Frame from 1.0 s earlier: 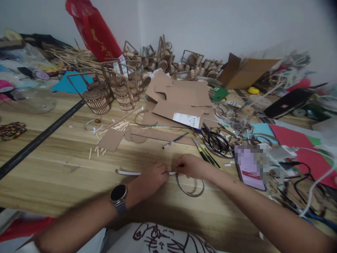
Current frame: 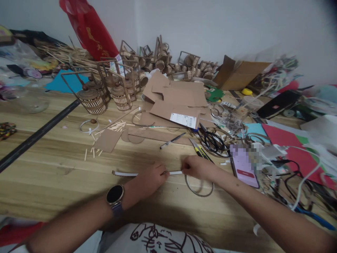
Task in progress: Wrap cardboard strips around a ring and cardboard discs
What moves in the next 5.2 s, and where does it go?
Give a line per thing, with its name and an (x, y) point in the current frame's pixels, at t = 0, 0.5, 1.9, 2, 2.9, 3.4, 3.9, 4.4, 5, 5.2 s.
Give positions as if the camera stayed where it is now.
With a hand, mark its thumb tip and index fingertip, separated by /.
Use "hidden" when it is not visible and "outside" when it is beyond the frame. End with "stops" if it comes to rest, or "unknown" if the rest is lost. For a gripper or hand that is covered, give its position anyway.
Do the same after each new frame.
thin roll of white tape: (199, 183) (199, 179) (199, 183) (199, 183) (196, 182) (192, 182) (199, 182) (199, 183) (199, 184) (196, 181)
narrow cardboard strip: (155, 174) (155, 174) (150, 170) (150, 170) (147, 172) (147, 173) (144, 173) (143, 173) (144, 173) (140, 173)
left hand: (164, 176)/(166, 177) (164, 176)/(166, 178) (179, 174)/(177, 174) (178, 173)/(177, 175) (172, 174)/(174, 174) (173, 172)/(174, 173) (169, 172)/(173, 174) (170, 172)/(172, 177) (171, 173)/(172, 178) (172, 171)/(173, 172)
right hand: (185, 171)/(185, 173) (186, 172)/(183, 175) (184, 171)/(184, 177) (183, 172)/(185, 178) (182, 175)/(183, 176) (176, 175)/(175, 178) (183, 172)/(185, 177) (184, 172)/(183, 175) (183, 171)/(183, 172) (181, 168)/(181, 171)

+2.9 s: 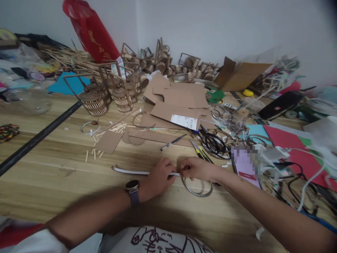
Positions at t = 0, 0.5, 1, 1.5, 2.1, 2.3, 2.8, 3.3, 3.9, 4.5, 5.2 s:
thin roll of white tape: (197, 184) (193, 185) (200, 184) (201, 185) (200, 186) (197, 184) (193, 183) (186, 183) (178, 175) (178, 165) (180, 165)
narrow cardboard strip: (147, 174) (148, 175) (145, 174) (144, 175) (145, 175) (141, 175) (130, 184) (127, 176) (124, 181) (123, 187) (141, 166)
left hand: (173, 176)/(175, 176) (174, 174)/(175, 175) (170, 174)/(174, 176) (171, 174)/(173, 179) (172, 175)/(173, 180) (173, 173)/(173, 174) (172, 171)/(175, 174) (176, 177)/(176, 180) (169, 173)/(169, 174) (162, 140)/(165, 146) (61, 136)/(72, 173)
right hand: (183, 177)/(184, 178) (177, 177)/(176, 180) (184, 175)/(186, 180) (185, 174)/(184, 178) (184, 173)/(184, 174) (182, 170)/(182, 174) (179, 170)/(180, 173) (179, 173)/(176, 179) (184, 157)/(179, 156) (173, 169)/(170, 162) (171, 172)/(177, 183)

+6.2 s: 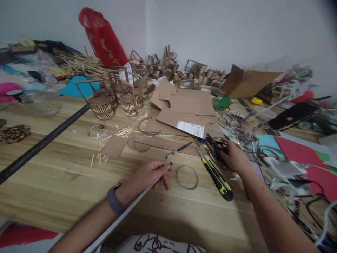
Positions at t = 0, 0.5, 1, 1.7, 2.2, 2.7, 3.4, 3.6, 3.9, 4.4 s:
thin roll of white tape: (187, 177) (187, 177) (187, 177) (187, 177) (187, 177) (195, 173) (213, 181) (210, 185) (220, 189) (180, 173)
narrow cardboard strip: (129, 209) (136, 210) (137, 216) (124, 197) (112, 152) (106, 163) stops
narrow cardboard strip: (148, 133) (148, 133) (148, 133) (148, 133) (148, 133) (151, 133) (179, 187) (176, 194) (177, 194) (174, 195)
black scissors: (219, 149) (207, 190) (196, 205) (224, 161) (227, 165) stops
left hand: (172, 165)/(173, 173) (175, 169)/(174, 178) (179, 179)/(174, 187) (146, 153)/(147, 153) (137, 148)/(138, 152) (148, 133)/(148, 136) (162, 186)/(165, 189) (160, 190)/(160, 194) (158, 198)/(161, 200) (166, 191)/(170, 194)
right hand: (221, 151)/(222, 141) (200, 196)/(198, 180) (184, 212)/(183, 199) (224, 164)/(225, 155) (194, 178)/(195, 175) (189, 180)/(190, 185) (198, 187)/(196, 187) (199, 194)/(197, 192) (203, 203)/(201, 198) (173, 181)/(171, 181)

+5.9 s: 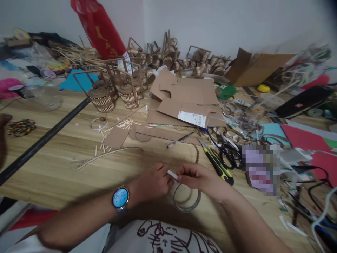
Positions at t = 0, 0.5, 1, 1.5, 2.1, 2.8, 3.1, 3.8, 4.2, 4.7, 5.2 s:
thin roll of white tape: (187, 196) (196, 198) (183, 193) (181, 193) (181, 194) (181, 196) (181, 197) (179, 197) (179, 197) (186, 197) (200, 195)
narrow cardboard strip: (190, 169) (174, 180) (194, 181) (196, 182) (195, 182) (192, 179) (191, 179) (189, 179) (188, 179) (191, 179) (191, 181)
left hand: (170, 180)/(167, 184) (156, 182)/(161, 183) (155, 178)/(162, 175) (154, 178)/(161, 178) (154, 178)/(160, 179) (156, 178)/(160, 181) (156, 178)/(160, 182) (158, 180)/(158, 184) (159, 180)/(161, 185) stops
right hand: (176, 178)/(181, 181) (183, 180)/(188, 183) (168, 178)/(172, 183) (167, 177)/(170, 184) (167, 177)/(168, 185) (166, 175)/(169, 183) (166, 175)/(168, 184) (167, 176)/(169, 185) (167, 176)/(169, 189) (172, 177)/(172, 186) (182, 181)/(186, 186)

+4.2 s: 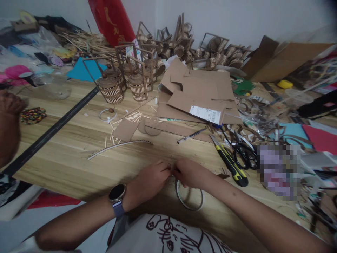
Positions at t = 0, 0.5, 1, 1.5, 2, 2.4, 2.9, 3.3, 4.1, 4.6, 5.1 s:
thin roll of white tape: (189, 193) (196, 194) (211, 193) (212, 195) (212, 196) (212, 195) (205, 193) (206, 195) (226, 202) (228, 203) (220, 196)
narrow cardboard strip: (200, 176) (203, 177) (202, 179) (201, 179) (200, 179) (199, 178) (193, 178) (187, 177) (197, 180) (197, 181) (189, 177)
left hand: (168, 175)/(170, 180) (168, 175)/(170, 181) (169, 175)/(169, 181) (168, 176)/(174, 180) (170, 177)/(175, 180) (169, 179)/(173, 179) (180, 182)/(178, 184) (180, 179)/(178, 183) (182, 182)/(184, 180) (180, 181)/(186, 179) (172, 178)/(178, 176)
right hand: (177, 172)/(179, 185) (182, 173)/(182, 182) (192, 178)/(196, 183) (193, 177)/(195, 182) (194, 177)/(194, 181) (194, 178)/(193, 180) (189, 174)/(188, 177) (192, 175)/(193, 183) (207, 183)/(210, 187) (207, 181)/(208, 188) (200, 179)/(204, 189)

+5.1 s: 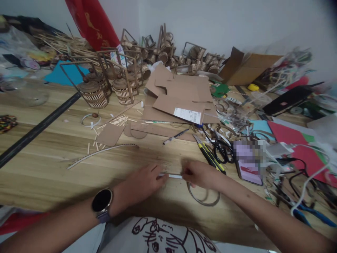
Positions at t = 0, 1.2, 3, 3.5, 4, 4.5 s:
thin roll of white tape: (203, 190) (187, 186) (196, 184) (194, 174) (196, 175) (195, 169)
narrow cardboard strip: (175, 176) (168, 173) (147, 169) (139, 176) (135, 176) (136, 175)
left hand: (158, 179)/(164, 177) (161, 172)/(163, 181) (181, 172)/(181, 173) (181, 166)/(179, 172) (182, 171)/(178, 176) (183, 173)/(183, 173)
right hand: (186, 177)/(189, 186) (175, 173)/(174, 179) (188, 170)/(187, 175) (190, 169)/(186, 167) (193, 171)/(195, 174) (195, 169)/(193, 172)

